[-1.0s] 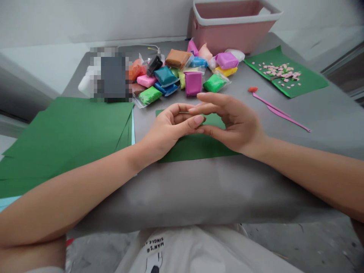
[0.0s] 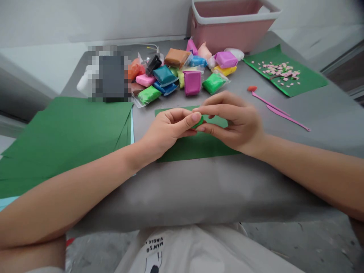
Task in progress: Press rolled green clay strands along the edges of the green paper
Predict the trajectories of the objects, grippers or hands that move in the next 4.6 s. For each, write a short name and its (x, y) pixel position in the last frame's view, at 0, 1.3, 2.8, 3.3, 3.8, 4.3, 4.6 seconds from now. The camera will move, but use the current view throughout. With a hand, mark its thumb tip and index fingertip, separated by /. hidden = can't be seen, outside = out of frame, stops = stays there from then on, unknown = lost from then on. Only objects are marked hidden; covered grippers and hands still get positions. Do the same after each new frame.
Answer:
green clay lump: (198, 123) (201, 116) (199, 119) (205, 117) (200, 117) (200, 113) (199, 120)
left hand: (214, 109)/(200, 123) (215, 105)/(206, 126) (212, 122)/(205, 110) (214, 121)/(202, 117) (203, 115)/(199, 116) (206, 122)/(201, 108) (213, 122)/(205, 117)
right hand: (195, 130)/(188, 115) (204, 116)/(193, 116) (199, 124)/(196, 120) (201, 119)/(197, 119) (207, 108)/(199, 107) (205, 111)/(201, 105) (202, 120)/(197, 119)

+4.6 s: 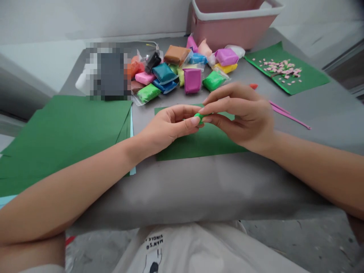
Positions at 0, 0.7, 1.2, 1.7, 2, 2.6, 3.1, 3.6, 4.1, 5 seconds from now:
green clay lump: (198, 118) (202, 119) (204, 121) (205, 123) (206, 121) (203, 113) (202, 115) (211, 107) (201, 119) (201, 128)
small green clay piece: hidden hidden hidden hidden hidden hidden hidden (186, 117) (148, 87) (162, 101)
left hand: (213, 120)/(205, 115) (211, 117)/(205, 113) (214, 116)/(204, 115) (213, 120)/(200, 112) (215, 121)/(203, 114) (212, 121)/(203, 112) (215, 122)/(198, 118) (207, 83)/(198, 115) (156, 60)/(160, 87) (160, 105)/(166, 104)
right hand: (201, 118)/(196, 117) (199, 122)/(191, 123) (196, 129)/(191, 121) (195, 133)/(191, 122) (195, 129)/(197, 124) (211, 109)/(192, 103) (205, 111)/(199, 112) (203, 108)/(204, 107) (194, 125)/(189, 123) (194, 135)/(191, 132)

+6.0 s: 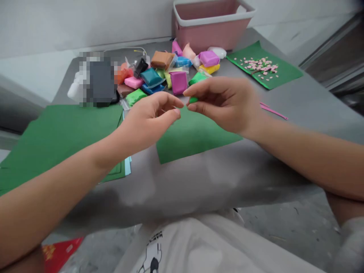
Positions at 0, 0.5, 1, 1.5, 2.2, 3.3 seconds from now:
green clay lump: (192, 100) (189, 132) (189, 134) (192, 130) (185, 125) (186, 123)
left hand: (178, 112)/(184, 110) (195, 110)/(188, 118) (197, 115)/(188, 123) (190, 109)/(187, 125) (192, 123)/(181, 123) (195, 140)/(191, 116)
right hand: (181, 108)/(182, 104) (183, 135)/(181, 134) (183, 137)/(180, 140) (183, 137)/(179, 141) (198, 119)/(192, 123) (188, 124)/(181, 128)

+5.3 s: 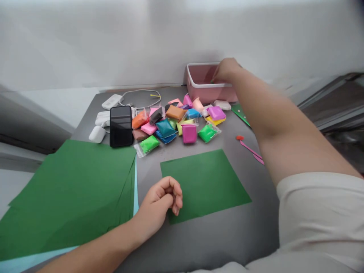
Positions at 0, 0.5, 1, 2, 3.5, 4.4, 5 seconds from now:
green clay lump: hidden hidden (229, 56) hidden (193, 189) (197, 187) (196, 193)
left hand: (172, 204)/(176, 196) (171, 206)/(177, 195) (171, 205)/(176, 195) (174, 207)/(178, 198) (203, 209)/(186, 185) (196, 196)/(191, 182) (199, 196)/(190, 183)

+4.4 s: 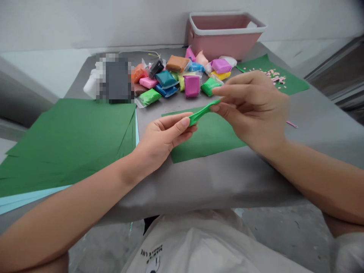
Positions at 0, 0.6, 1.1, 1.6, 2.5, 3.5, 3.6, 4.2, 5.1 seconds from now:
green clay lump: (200, 114) (199, 120) (196, 120) (201, 130) (198, 124) (207, 117) (207, 115) (208, 116) (210, 118)
left hand: (200, 115)/(193, 116) (203, 118)/(192, 118) (200, 113)/(199, 111) (210, 129)/(196, 115) (201, 116)/(198, 124) (202, 116)/(195, 119) (192, 113)/(192, 119) (184, 113)/(184, 117) (190, 115)/(190, 119)
right hand: (207, 105)/(203, 101) (206, 118)/(194, 115) (212, 121)/(186, 123) (198, 134)/(190, 130) (198, 129)/(186, 120) (199, 123)/(194, 115) (205, 120)/(197, 114) unknown

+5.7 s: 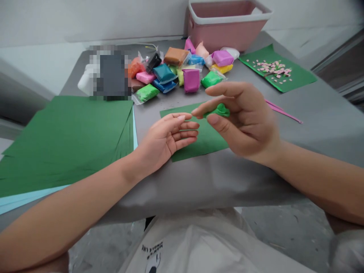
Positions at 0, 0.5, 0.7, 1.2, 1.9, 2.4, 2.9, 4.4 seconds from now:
green clay lump: (220, 111) (203, 110) (205, 110) (205, 108) (204, 100) (192, 116) (189, 113) (202, 122)
left hand: (188, 113)/(189, 117) (186, 114)/(188, 117) (187, 113)/(190, 118) (188, 114)/(190, 118) (188, 114)/(188, 118) (194, 114)/(186, 115) (189, 102)/(186, 113) (206, 118)/(197, 117)
right hand: (204, 119)/(202, 102) (211, 98)/(191, 102) (204, 104)/(194, 99) (200, 119)/(197, 100) (199, 114)/(195, 100) (229, 111)/(186, 98) (263, 41)/(198, 86) (202, 121)/(190, 124)

